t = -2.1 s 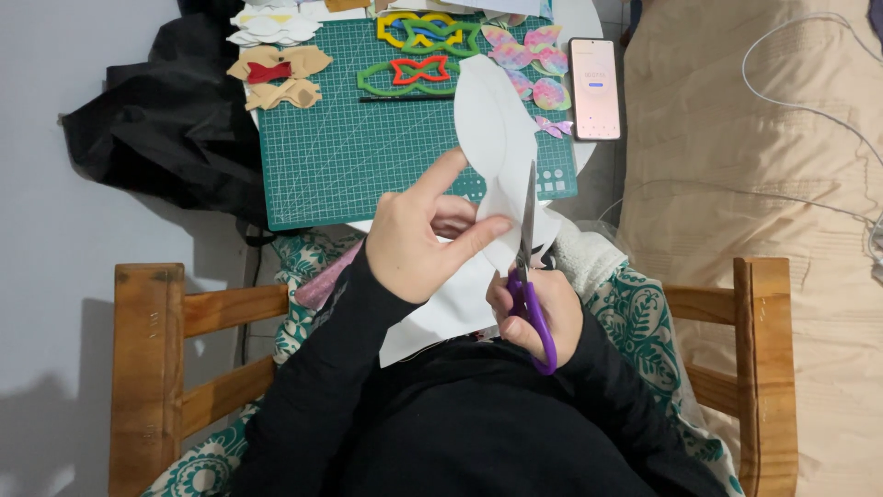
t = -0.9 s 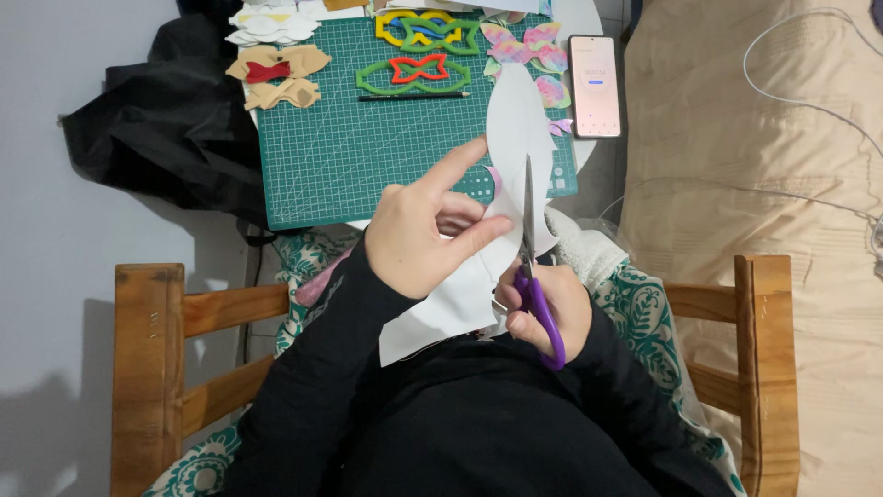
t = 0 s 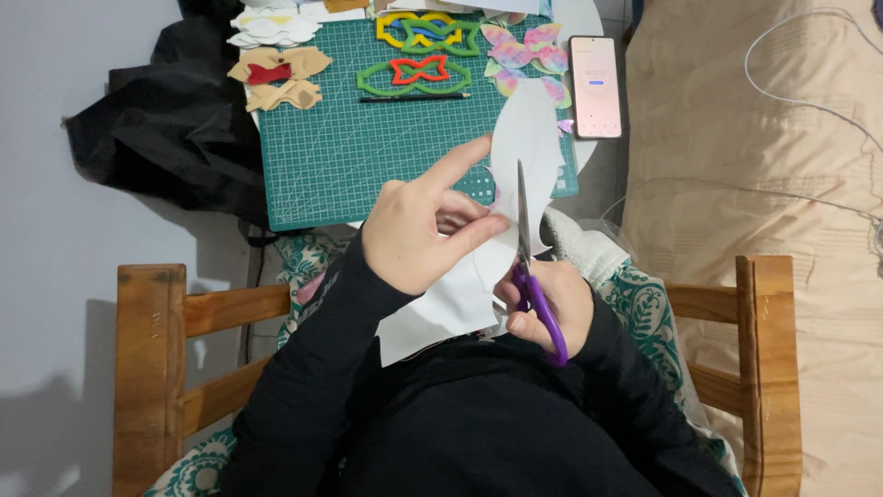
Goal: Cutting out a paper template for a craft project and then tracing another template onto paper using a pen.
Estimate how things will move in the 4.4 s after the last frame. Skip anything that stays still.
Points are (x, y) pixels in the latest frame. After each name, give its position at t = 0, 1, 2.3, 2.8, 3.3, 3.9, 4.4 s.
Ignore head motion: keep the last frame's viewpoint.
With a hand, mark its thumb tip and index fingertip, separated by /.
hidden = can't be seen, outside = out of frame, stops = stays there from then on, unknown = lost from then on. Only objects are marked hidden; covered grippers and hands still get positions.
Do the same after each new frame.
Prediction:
pink bow cutout with white backing: (516, 193) (526, 205) (511, 211) (514, 222) (513, 222) (507, 222) (515, 223)
curvy white offcut: (548, 193) (566, 174) (545, 187) (552, 188) (548, 183) (543, 178) (553, 193)
left hand: (502, 222)/(493, 141) (501, 229)/(512, 153) (505, 215)/(501, 218) (502, 222)/(502, 228) (505, 221)/(504, 228) (499, 197)/(496, 204) (505, 204)/(498, 218)
right hand: (506, 323)/(517, 304) (511, 326)/(529, 309) (485, 314)/(501, 314) (473, 307)/(495, 298) (479, 296)/(485, 303) (479, 296)/(489, 308) (468, 295)/(484, 294)

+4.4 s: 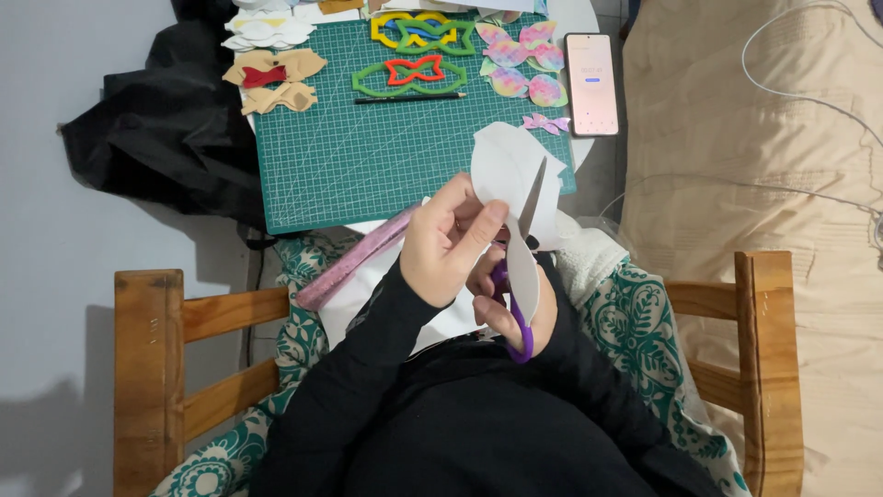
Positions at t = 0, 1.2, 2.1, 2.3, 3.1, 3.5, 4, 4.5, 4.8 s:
pink bow cutout with white backing: (510, 224) (515, 233) (513, 244) (513, 246) (505, 256) (499, 257) (490, 257) (487, 265) (486, 268)
curvy white offcut: (548, 193) (554, 194) (552, 199) (553, 199) (551, 205) (547, 210) (537, 208) (538, 213) (536, 217)
left hand: (501, 205)/(494, 219) (502, 213)/(503, 217) (503, 220)/(505, 229) (505, 219)/(506, 232) (496, 219)/(489, 242) (491, 218)/(484, 242) (487, 210)/(477, 238) (490, 219)/(477, 246) (487, 221)/(474, 251)
right hand: (466, 296)/(482, 295) (474, 290)/(485, 285) (486, 297)/(504, 298) (471, 297)/(488, 311) (499, 305)/(492, 294) (494, 303)/(499, 288) (482, 307)/(508, 316) (487, 310)/(503, 306) (490, 305)/(511, 312)

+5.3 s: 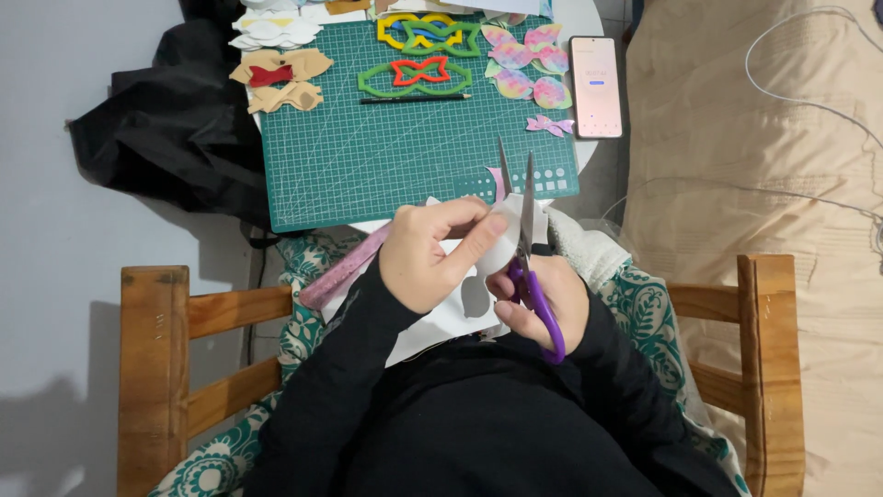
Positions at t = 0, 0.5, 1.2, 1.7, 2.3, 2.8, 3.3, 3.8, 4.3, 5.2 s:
purple-handled scissors: (524, 258) (524, 258) (527, 260) (527, 259) (509, 259) (508, 258) (510, 251) (557, 204) (516, 196) (568, 136)
pink bow cutout with white backing: (487, 262) (486, 262) (484, 268) (485, 268) (497, 278) (496, 277) (492, 282) (495, 248) (496, 240) (534, 109)
curvy white offcut: (538, 224) (534, 225) (534, 231) (533, 231) (520, 230) (520, 230) (464, 219) (457, 208) (460, 204) (331, 203)
left hand: (500, 221)/(489, 248) (495, 220)/(487, 250) (497, 229)/(491, 253) (500, 229)/(491, 256) (492, 240)/(468, 270) (495, 234)/(469, 268) (474, 237)/(464, 263) (458, 209)/(465, 227) (464, 225)/(468, 224) (334, 226)/(315, 202)
right hand: (491, 305)/(505, 297) (496, 304)/(516, 309) (502, 310)/(518, 306) (499, 303)/(522, 306) (477, 298)/(487, 302) (478, 295)/(479, 299) (510, 280)/(509, 297) (510, 220)/(521, 226) (486, 220)/(492, 205) (547, 133)/(558, 127)

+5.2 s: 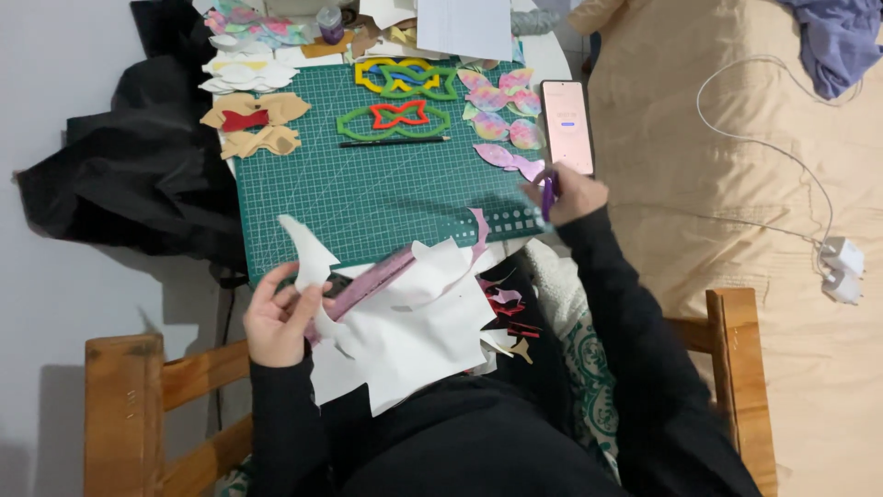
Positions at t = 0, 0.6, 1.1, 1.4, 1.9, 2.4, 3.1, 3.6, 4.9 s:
purple-handled scissors: (548, 191) (546, 244) (555, 241) (527, 220) (496, 200) (487, 201) (487, 189) stops
curvy white offcut: (312, 265) (336, 262) (359, 189) (397, 94) (377, 67) (356, 74) stops
large white sheet with pink glitter side: (407, 324) (407, 324) (407, 324) (407, 324) (407, 324) (406, 323) (404, 316) (419, 290) (416, 280)
small pink scrap strip: (480, 229) (511, 227) (528, 263) (527, 271) stops
left hand: (316, 289)/(294, 263) (325, 285)/(323, 268) (342, 200)/(345, 185) (377, 86)/(386, 82) (378, 81)/(378, 64) (366, 329)/(335, 282) (343, 290)/(337, 280) (356, 263)/(348, 227) (382, 240)/(352, 182)
right hand: (527, 185)/(538, 181) (508, 249)/(531, 243) (532, 269)/(548, 254) (511, 252)/(523, 230) (513, 234)/(503, 195) (510, 228)/(496, 192) (463, 273)/(456, 208) (450, 201)/(451, 197) (415, 186)/(416, 178)

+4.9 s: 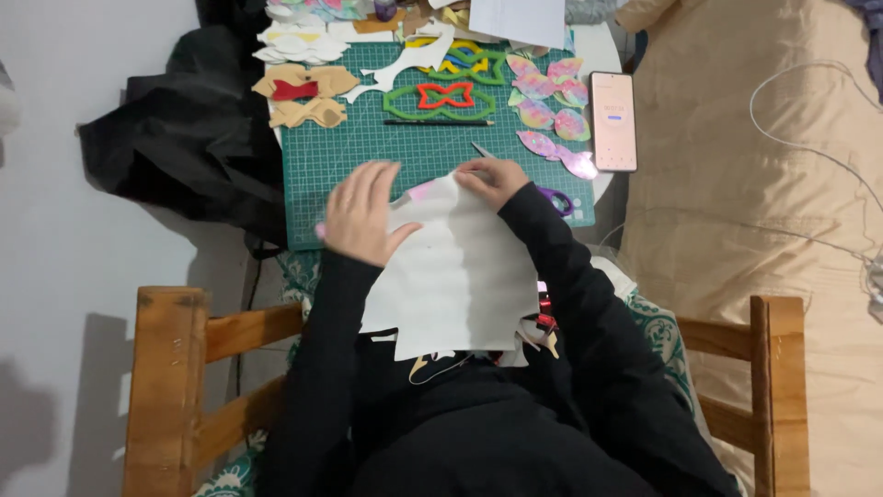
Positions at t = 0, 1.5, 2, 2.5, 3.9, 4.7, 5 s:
large white sheet with pink glitter side: (448, 269) (442, 247) stops
green bow template: (439, 102) (439, 102) (439, 102) (439, 88) (435, 166) stops
small red bow template: (446, 95) (446, 95) (446, 95) (446, 95) (462, 96) outside hidden
left hand: (419, 226)/(396, 165) (425, 244)/(403, 214) (439, 236)/(425, 190) (441, 232)/(424, 188) (438, 222)/(421, 196) stops
right hand: (455, 175)/(456, 167) (496, 191)/(501, 167) (491, 115)/(489, 84) (492, 117)/(494, 87) (477, 118)/(479, 85) outside (457, 132)/(446, 98)

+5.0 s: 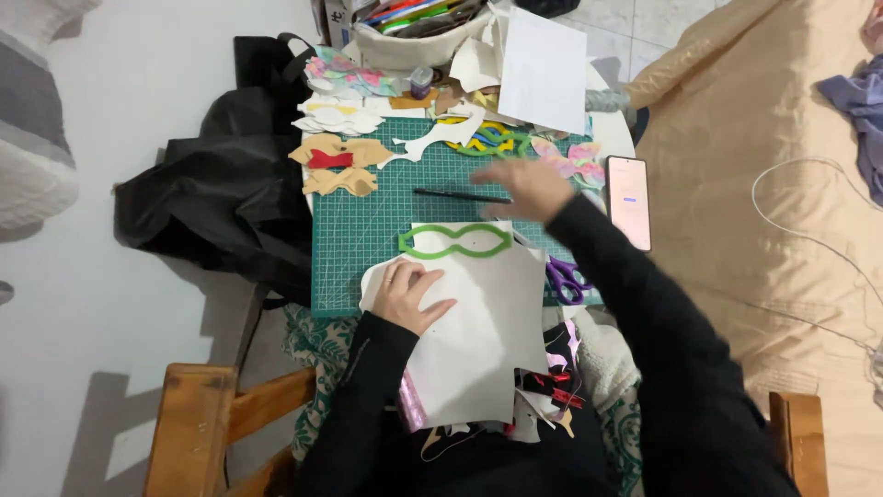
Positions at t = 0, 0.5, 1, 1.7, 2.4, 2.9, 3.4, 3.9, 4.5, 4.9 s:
purple-handled scissors: (550, 268) (555, 258) (594, 280) hidden hidden hidden hidden hidden hidden hidden
left hand: (456, 301)/(442, 273) (452, 302)/(439, 278) (443, 289)/(433, 278) (428, 257)/(414, 231) (431, 255)/(415, 229) (431, 255)/(415, 230) (429, 257)/(416, 231) (429, 254)/(427, 222) stops
right hand: (480, 214)/(470, 181) (546, 266)/(543, 249) (498, 252)/(499, 226) (510, 251)/(514, 226) stops

